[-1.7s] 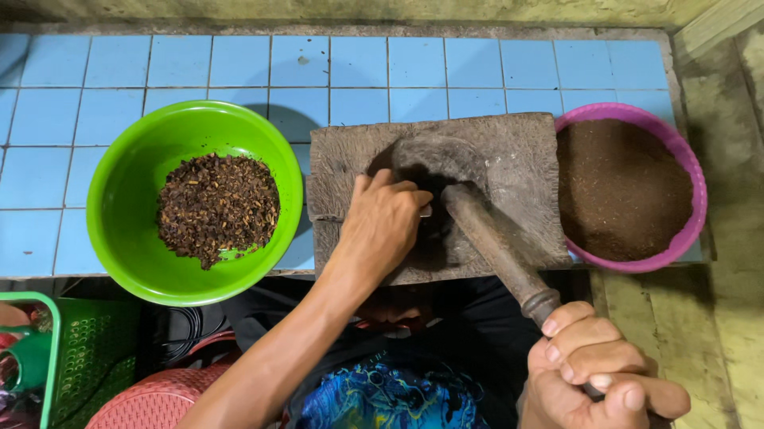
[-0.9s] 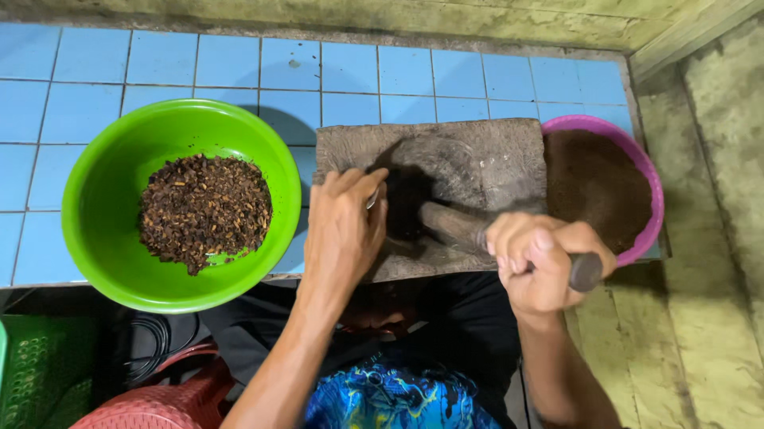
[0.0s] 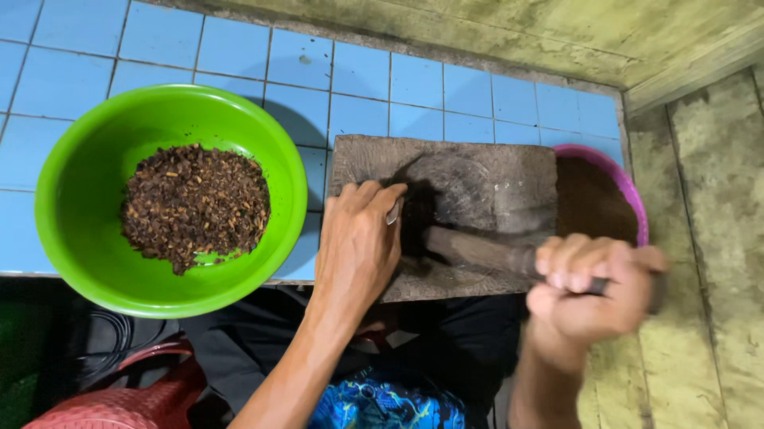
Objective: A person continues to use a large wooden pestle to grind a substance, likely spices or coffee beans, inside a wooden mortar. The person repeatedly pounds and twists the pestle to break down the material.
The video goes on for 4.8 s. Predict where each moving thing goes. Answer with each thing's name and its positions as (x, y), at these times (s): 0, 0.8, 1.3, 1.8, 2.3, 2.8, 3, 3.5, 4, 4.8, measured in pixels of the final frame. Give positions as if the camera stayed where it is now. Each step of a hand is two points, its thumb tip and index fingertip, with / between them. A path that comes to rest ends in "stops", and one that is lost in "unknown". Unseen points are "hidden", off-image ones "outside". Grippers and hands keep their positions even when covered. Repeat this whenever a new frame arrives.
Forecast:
large wooden pestle: (525, 261) (545, 266) (508, 243) (578, 300) (578, 310) (582, 316) (583, 314) (581, 316) (577, 306) (496, 218)
metal spoon: (394, 212) (395, 213) (399, 216) (417, 245) (442, 231) (444, 233) (422, 245) (432, 230) (412, 233) (399, 213)
left hand: (397, 207)/(405, 186) (397, 212)/(407, 188) (397, 211)/(411, 188) (410, 252)/(428, 234) (429, 223)/(447, 217) (443, 231)/(457, 219) (430, 244)/(435, 240) (431, 224)/(440, 227) (403, 236)/(427, 218) (412, 207)/(419, 191)
right hand: (619, 254)/(593, 289) (648, 274)/(634, 298) (574, 235)/(561, 267) (645, 351)/(647, 377) (676, 379)/(665, 393) (680, 382)/(662, 396) (681, 383)/(663, 393) (677, 383)/(663, 394) (666, 361)/(651, 381) (511, 176)/(520, 214)

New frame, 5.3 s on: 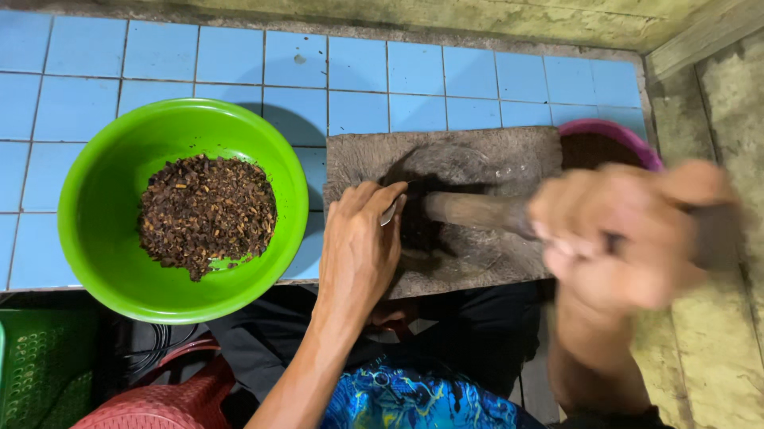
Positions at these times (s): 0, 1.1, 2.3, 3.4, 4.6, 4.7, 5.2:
large wooden pestle: (525, 216) (499, 202) (553, 242) (495, 219) (552, 275) (572, 294) (575, 306)
metal spoon: (389, 212) (386, 208) (381, 207) (385, 205) (405, 222) (415, 221) (439, 225)
left hand: (401, 203)/(408, 185) (400, 195)/(406, 180) (394, 197)/(403, 180) (400, 193)/(408, 184) (405, 207)/(415, 189) (403, 214)/(418, 205) (430, 221)/(447, 210)
right hand: (627, 211)/(582, 244) (531, 155)/(531, 192) (628, 241)/(621, 280) (533, 193)/(537, 225) (664, 312)/(618, 331) (690, 351)/(638, 366) (683, 378)/(660, 385)

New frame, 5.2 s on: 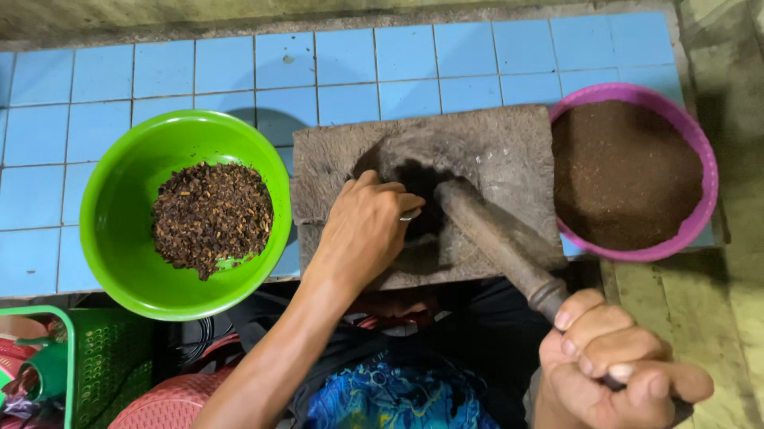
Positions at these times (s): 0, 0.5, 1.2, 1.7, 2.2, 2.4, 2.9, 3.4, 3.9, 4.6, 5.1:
large wooden pestle: (544, 293) (544, 292) (540, 294) (533, 294) (470, 208) (403, 187) (489, 218) (444, 227) (421, 205) (548, 265) (551, 279)
metal spoon: (409, 214) (357, 216) (373, 226) (393, 211) (355, 203) (342, 201) (341, 202) (340, 205) (342, 200) (377, 228) (408, 206)
left hand: (398, 211)/(418, 198) (367, 210)/(379, 196) (373, 226)/(366, 235) (380, 214)/(401, 195) (362, 194)/(369, 174) (355, 191)/(363, 169) (350, 190)/(359, 167) (351, 191)/(358, 169) (355, 190)/(362, 169) (383, 226)/(396, 212) (391, 208)/(412, 193)
right hand: (657, 373)/(636, 380) (646, 373)/(633, 383) (640, 374)/(628, 382) (634, 372)/(606, 377) (581, 210)/(543, 243) (418, 137)/(433, 182) (535, 248)/(556, 267) (500, 211)/(489, 244) (459, 175)/(465, 229) (669, 324)/(645, 333) (673, 340)/(634, 353)

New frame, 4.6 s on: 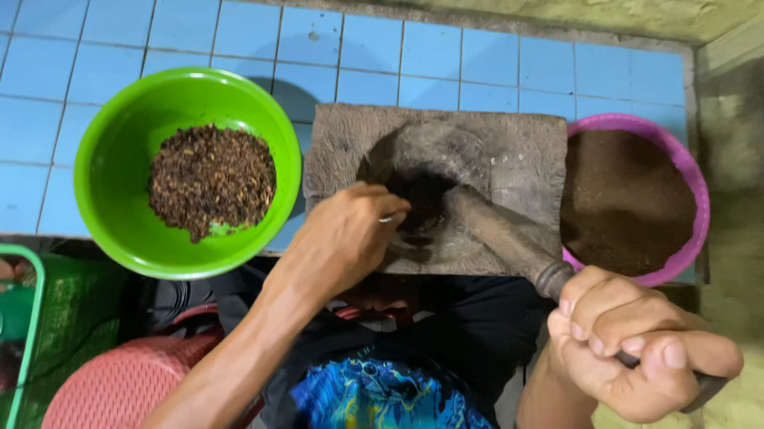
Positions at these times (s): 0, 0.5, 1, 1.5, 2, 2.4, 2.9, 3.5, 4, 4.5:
large wooden pestle: (553, 278) (553, 291) (538, 290) (451, 240) (474, 206) (466, 235) (428, 207) (451, 213) (484, 246) (443, 231)
metal spoon: (387, 219) (418, 204) (432, 171) (403, 197) (358, 187) (349, 188) (348, 185) (349, 186) (359, 194) (365, 196)
left hand: (394, 219)/(407, 208) (401, 203)/(424, 192) (403, 175)/(413, 187) (386, 184)/(393, 198) (372, 179)/(381, 159) (364, 177)/(375, 159) (360, 174)/(372, 160) (360, 175)/(371, 158) (364, 189)/(374, 165) (367, 188)/(379, 172)
right hand: (663, 347)/(637, 353) (663, 363)/(622, 372) (624, 364)/(605, 373) (482, 240)/(485, 275) (551, 197)/(530, 245) (535, 232)/(522, 269) (457, 193)/(462, 244) (521, 228)/(505, 269) (560, 271)/(540, 301) (485, 242)/(481, 272)

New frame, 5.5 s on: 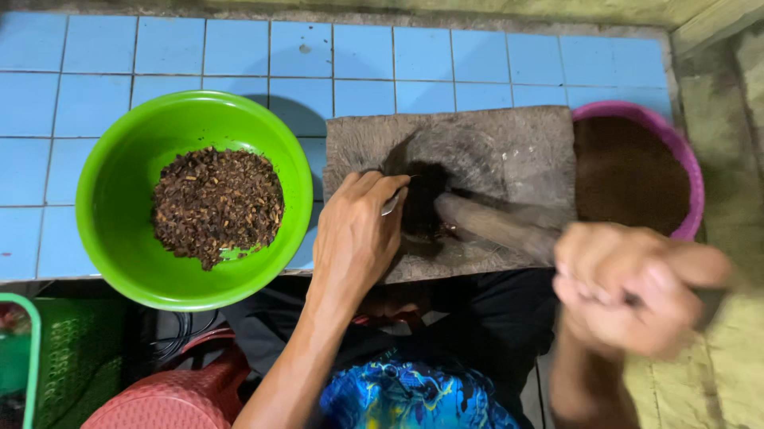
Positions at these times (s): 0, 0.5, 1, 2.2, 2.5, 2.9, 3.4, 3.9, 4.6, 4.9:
large wooden pestle: (552, 248) (518, 276) (538, 265) (568, 282) (569, 285) (568, 281) (567, 263) (503, 218) (502, 216) (523, 243)
metal spoon: (392, 201) (433, 210) (436, 223) (437, 209) (447, 207) (434, 207) (428, 192) (423, 186) (411, 175) (426, 184)
left hand: (403, 195)/(406, 182) (416, 201)/(426, 201) (414, 219)/(420, 227) (419, 212)/(445, 200) (428, 208)/(438, 217) (421, 203)/(423, 213) (409, 197)/(427, 192) (409, 192)/(426, 170) (421, 179)/(431, 166) (419, 184)/(428, 175)
right hand: (646, 272)/(621, 299) (556, 294)/(542, 323) (621, 314)/(588, 330) (658, 329)/(629, 353) (658, 332)/(646, 351) (662, 318)/(638, 341) (661, 271)/(637, 316) (530, 193)/(538, 234) (537, 196)/(537, 231) (593, 248)/(580, 276)

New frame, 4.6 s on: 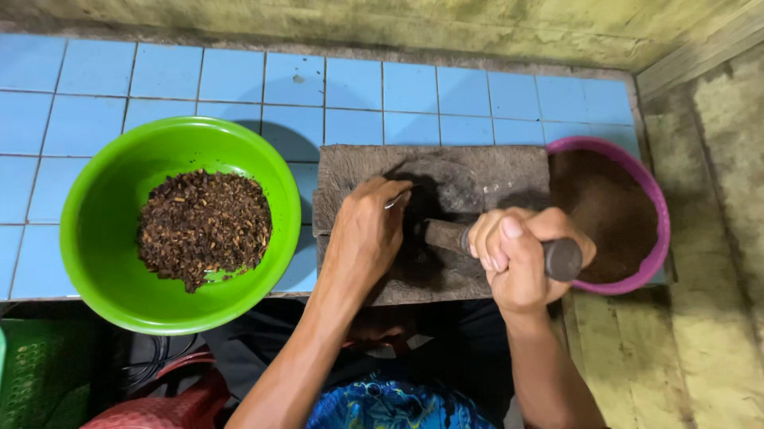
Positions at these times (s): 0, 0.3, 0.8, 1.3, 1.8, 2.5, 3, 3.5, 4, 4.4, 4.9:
large wooden pestle: (477, 242) (498, 267) (485, 247) (546, 275) (511, 263) (565, 317) (560, 319) (561, 317) (556, 320) (544, 295) (454, 222)
metal spoon: (395, 200) (410, 208) (398, 206) (403, 206) (411, 216) (438, 225) (428, 220) (418, 240) (422, 226) (415, 224) (384, 204)
left hand: (404, 204)/(414, 192) (403, 208)/(412, 199) (407, 205)/(411, 195) (406, 204)/(411, 191) (409, 212)/(419, 200) (420, 225)/(429, 232) (419, 215)/(424, 222) (413, 235)/(410, 241) (409, 225)/(420, 221) (402, 218)/(404, 222) (388, 203)/(398, 183)
right hand: (509, 224)/(510, 257) (561, 273)/(550, 299) (516, 226)/(519, 271) (641, 287)/(612, 313) (556, 265)/(550, 292) (684, 380)/(664, 400) (670, 390)/(647, 399) (673, 389)/(648, 400) (665, 395)/(641, 404) (645, 330)/(603, 355) (480, 181)/(488, 225)

